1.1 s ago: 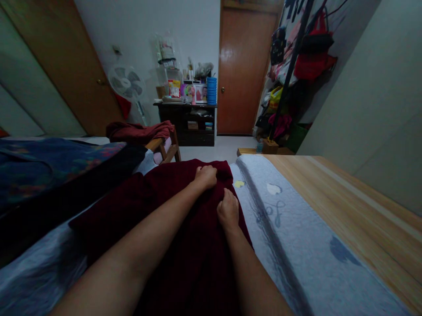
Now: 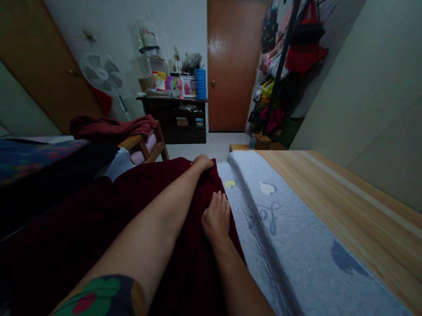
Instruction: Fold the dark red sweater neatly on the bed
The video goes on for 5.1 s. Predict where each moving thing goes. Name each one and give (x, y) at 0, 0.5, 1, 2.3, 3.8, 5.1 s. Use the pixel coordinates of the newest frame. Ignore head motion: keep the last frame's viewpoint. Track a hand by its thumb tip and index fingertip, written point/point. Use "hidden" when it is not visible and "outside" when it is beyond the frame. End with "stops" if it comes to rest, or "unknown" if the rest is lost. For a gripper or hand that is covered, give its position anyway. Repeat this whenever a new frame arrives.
left hand: (214, 167)/(210, 165) (218, 166)/(211, 165) (217, 165)/(213, 158) (218, 180)/(221, 174) (220, 181)/(221, 172) (223, 174)/(219, 163)

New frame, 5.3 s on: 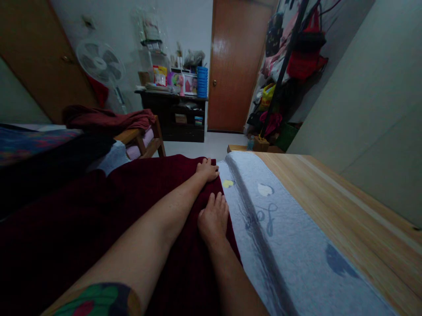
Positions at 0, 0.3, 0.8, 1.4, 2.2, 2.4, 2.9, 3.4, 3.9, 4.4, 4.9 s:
dark red sweater: (146, 256) (146, 257) (146, 257) (143, 266) (139, 283) (140, 286) outside outside outside outside outside
left hand: (220, 173)/(218, 168) (218, 173)/(218, 172) (218, 174)/(217, 165) (219, 183)/(218, 172) (219, 200)/(225, 194) (213, 234)/(221, 224) (211, 236)/(222, 224) outside/(239, 281) outside/(238, 281) outside/(240, 306) outside
right hand: (208, 210)/(213, 194) (207, 210)/(213, 194) (207, 210)/(213, 194) (207, 212)/(216, 197) (199, 259)/(215, 230) (201, 264)/(215, 232) outside/(208, 310) outside/(242, 295) outside outside outside

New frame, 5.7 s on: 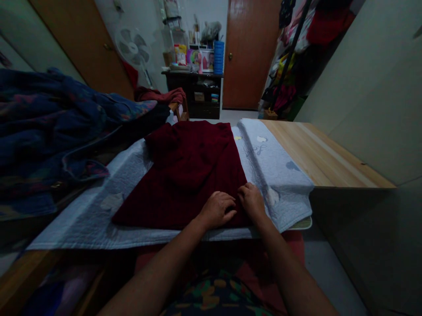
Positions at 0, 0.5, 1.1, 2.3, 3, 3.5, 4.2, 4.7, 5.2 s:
dark red sweater: (193, 176) (192, 175) (193, 175) (193, 177) (187, 177) (184, 176) stops
left hand: (236, 213)/(237, 209) (235, 213)/(236, 209) (231, 213)/(232, 212) (239, 231)/(235, 213) (229, 205)/(230, 195) (212, 201)/(211, 189) (203, 189)/(206, 185) stops
right hand: (240, 193)/(238, 194) (251, 188)/(250, 192) (266, 201)/(263, 200) (249, 210)/(251, 200) (237, 194)/(236, 182) (220, 201)/(215, 189) (215, 204)/(211, 188) (216, 200)/(219, 183) (219, 188)/(218, 175)

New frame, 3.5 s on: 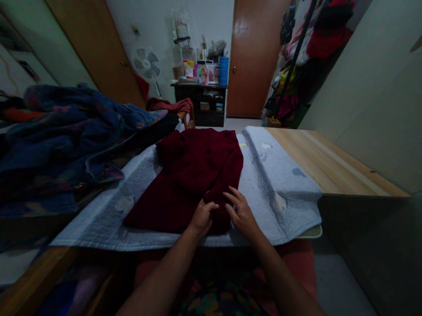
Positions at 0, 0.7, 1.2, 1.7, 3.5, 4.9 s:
left hand: (220, 205)/(219, 193) (211, 193)/(214, 189) (213, 194)/(213, 188) (211, 194)/(215, 189) (232, 209)/(232, 200) (233, 223)/(236, 215)
right hand: (227, 205)/(223, 194) (223, 209)/(219, 192) (223, 205)/(226, 187) (226, 192)/(225, 180) (241, 172)/(242, 177) (241, 216)/(238, 201)

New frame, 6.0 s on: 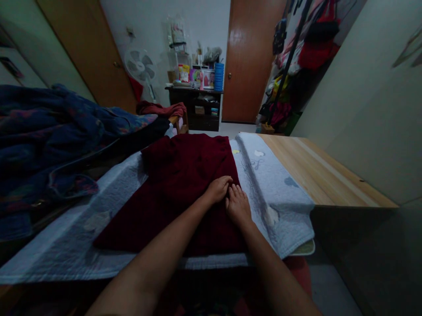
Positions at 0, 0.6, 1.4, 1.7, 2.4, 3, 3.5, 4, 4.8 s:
left hand: (228, 184)/(234, 182) (234, 186)/(236, 178) (233, 187)/(234, 177) (228, 183)/(233, 177) (208, 165)/(214, 158) (214, 165)/(215, 159) (219, 170)/(222, 167) (219, 167)/(224, 166) (227, 172)/(230, 167)
right hand: (227, 199)/(229, 188) (228, 210)/(229, 196) (240, 183)/(239, 175) (238, 177)/(239, 170) (220, 183)/(224, 175) (217, 183)/(222, 174) (217, 183)/(222, 174) (218, 183)/(222, 174) (227, 183)/(228, 174)

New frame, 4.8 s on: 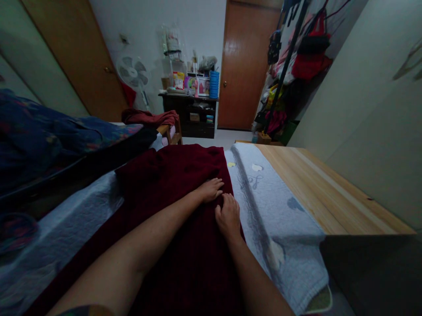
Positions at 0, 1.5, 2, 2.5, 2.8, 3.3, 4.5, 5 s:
left hand: (221, 192)/(225, 185) (222, 204)/(225, 193) (213, 223)/(212, 205) (212, 228)/(212, 209) (212, 228)/(211, 209) (212, 228)/(212, 209) (210, 235)/(214, 218) (206, 259)/(214, 240)
right hand: (221, 206)/(223, 194) (226, 206)/(231, 190) (220, 206)/(221, 195) (214, 198)/(222, 189) (215, 189)/(223, 181) (217, 199)/(219, 191) (214, 252)/(217, 229) (219, 262)/(216, 241)

